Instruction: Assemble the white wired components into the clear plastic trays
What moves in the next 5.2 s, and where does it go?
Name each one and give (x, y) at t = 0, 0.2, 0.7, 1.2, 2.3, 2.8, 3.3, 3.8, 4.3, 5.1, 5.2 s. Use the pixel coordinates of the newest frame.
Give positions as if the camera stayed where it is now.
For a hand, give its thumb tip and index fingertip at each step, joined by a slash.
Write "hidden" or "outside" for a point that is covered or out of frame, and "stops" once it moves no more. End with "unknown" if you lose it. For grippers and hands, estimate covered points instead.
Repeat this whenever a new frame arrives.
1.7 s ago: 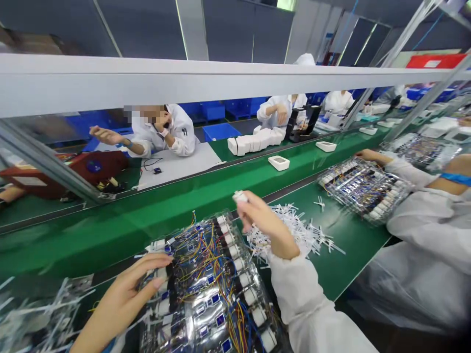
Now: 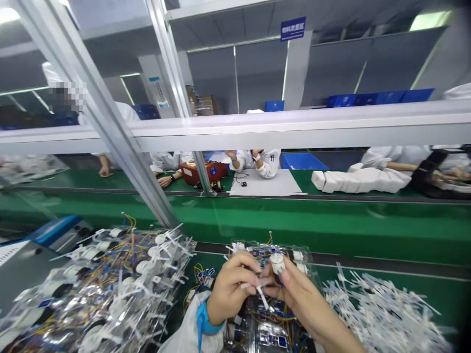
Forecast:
white cylindrical component: (277, 263) (282, 259) (275, 273) (274, 275) (271, 282) (274, 282) (276, 285) (277, 283) (281, 277) (270, 278) (270, 277)
white connector with thin tubes: (261, 291) (251, 270) (261, 267) (263, 271) (262, 276) (267, 276) (267, 280) (270, 278) (258, 261) (253, 260) (254, 262)
left hand: (253, 290)/(259, 285) (245, 263)/(252, 262) (262, 268)/(265, 262) (261, 268)/(265, 269) (267, 273)/(267, 276) (270, 275)/(270, 277) (267, 275)/(268, 280) (269, 279)/(271, 280) (245, 252)/(239, 239) (251, 261)/(247, 262) (254, 267)/(252, 268)
right hand: (282, 267)/(268, 266) (282, 265)/(273, 273) (274, 278)/(268, 279) (273, 282)/(271, 288) (267, 289)/(263, 293) (268, 289)/(269, 297) (270, 292)/(272, 298) (268, 291)/(270, 297) (275, 281)/(274, 289) (265, 285)/(263, 286) (266, 284)/(265, 287)

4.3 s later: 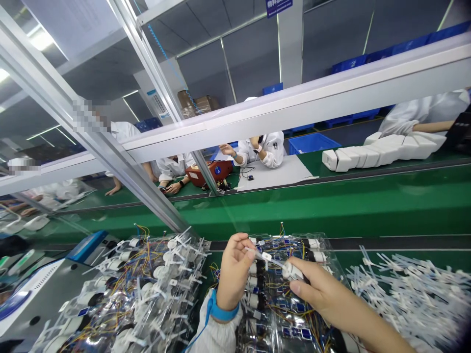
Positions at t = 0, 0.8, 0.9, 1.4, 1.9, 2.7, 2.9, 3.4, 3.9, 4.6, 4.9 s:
white cylindrical component: (292, 272) (282, 273) (282, 272) (284, 270) (282, 268) (284, 281) (286, 275) (285, 269) (289, 272) stops
white connector with thin tubes: (266, 257) (262, 256) (263, 258) (267, 262) (268, 263) (273, 263) (274, 263) (276, 263) (278, 267) hidden hidden
left hand: (252, 249)/(245, 236) (258, 257)/(255, 259) (263, 264)/(260, 265) (274, 274)/(275, 277) (275, 278)/(277, 280) (281, 291)/(282, 290) (283, 286)/(282, 286) (280, 277)/(277, 273) (281, 280)/(277, 280) (283, 281)/(279, 281) (279, 282)/(277, 280)
right hand: (285, 277)/(287, 285) (276, 281)/(276, 282) (277, 280)/(278, 283) (279, 285)/(279, 279) (278, 284)/(280, 282) (278, 293)/(277, 285) (279, 289)/(279, 279) (282, 280)/(277, 265) (285, 287)/(279, 268) (281, 284)/(277, 269) (281, 285)/(277, 266)

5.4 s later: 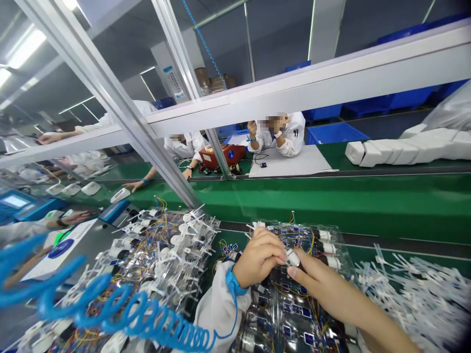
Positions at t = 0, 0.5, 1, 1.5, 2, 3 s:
white cylindrical component: (292, 258) (291, 257) (313, 237) (257, 293) (257, 292) (256, 282)
white connector with thin tubes: hidden (280, 247) (297, 226) (253, 274) (247, 283) (246, 277)
left hand: (287, 260)/(287, 263) (284, 266)/(286, 264) (252, 230)/(254, 224) (250, 237)/(253, 231) (251, 244)/(255, 237) (249, 298)/(252, 280)
right hand: (288, 265)/(285, 267) (286, 262)/(288, 267) (304, 243)/(307, 250) (258, 318)/(255, 295) (259, 313)/(256, 287) (258, 303)/(256, 280)

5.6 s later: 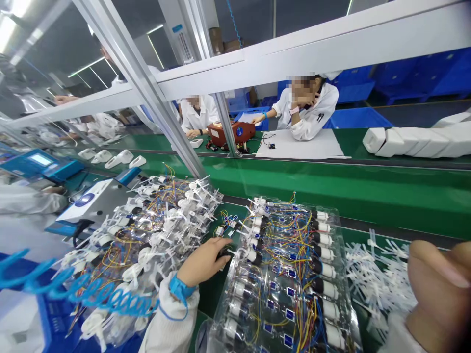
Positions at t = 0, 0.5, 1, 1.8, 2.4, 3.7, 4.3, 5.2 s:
small blue circuit board with wires: (230, 223) (230, 223) (230, 223) (225, 232) (218, 234) (218, 215) (232, 210) (235, 211)
left hand: (225, 253)/(230, 239) (223, 240)/(219, 237) (215, 241)/(216, 242) (224, 240)/(221, 229) (206, 225)/(206, 219) (197, 186)/(194, 180) (208, 193)/(214, 192) (233, 217)/(231, 211)

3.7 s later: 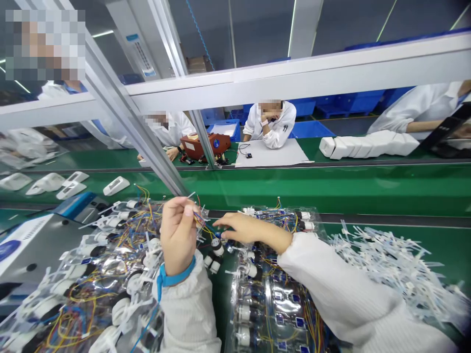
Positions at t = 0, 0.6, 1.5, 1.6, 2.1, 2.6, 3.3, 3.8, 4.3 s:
small blue circuit board with wires: (214, 234) (224, 226) (228, 226) (228, 224) (227, 222) (222, 218) (207, 233) (191, 230) (232, 230)
white cylindrical component: (218, 249) (218, 249) (218, 249) (218, 249) (218, 249) (218, 249) (215, 244) (214, 244) (275, 228)
left hand: (192, 208)/(186, 201) (199, 212)/(205, 209) (229, 233)/(223, 227) (231, 231)/(225, 225) (223, 215)/(228, 217) (217, 204)/(219, 209) (203, 211)/(198, 193) (177, 229)/(149, 216) (233, 211)/(234, 210)
right hand: (222, 236)/(213, 230) (233, 228)/(224, 223) (233, 220)/(226, 220) (234, 219)/(227, 218) (225, 217)/(227, 216) (223, 217)/(222, 219) (215, 245)/(207, 232) (216, 254)/(210, 240) (267, 232)/(259, 221)

